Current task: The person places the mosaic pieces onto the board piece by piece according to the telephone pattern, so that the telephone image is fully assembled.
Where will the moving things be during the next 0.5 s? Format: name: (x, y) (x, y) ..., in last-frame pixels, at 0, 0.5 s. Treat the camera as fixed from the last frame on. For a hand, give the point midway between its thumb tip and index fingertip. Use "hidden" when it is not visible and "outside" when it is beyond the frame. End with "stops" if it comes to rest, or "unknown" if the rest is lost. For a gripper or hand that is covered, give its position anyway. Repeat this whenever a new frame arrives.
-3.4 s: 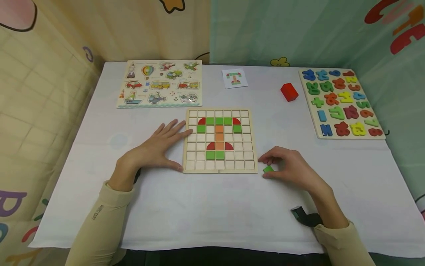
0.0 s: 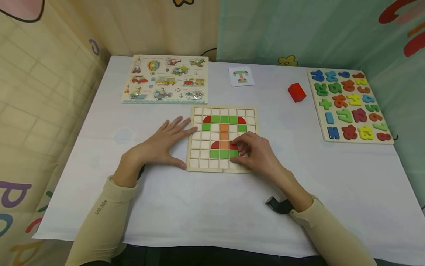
right hand: (230, 154) (236, 143)

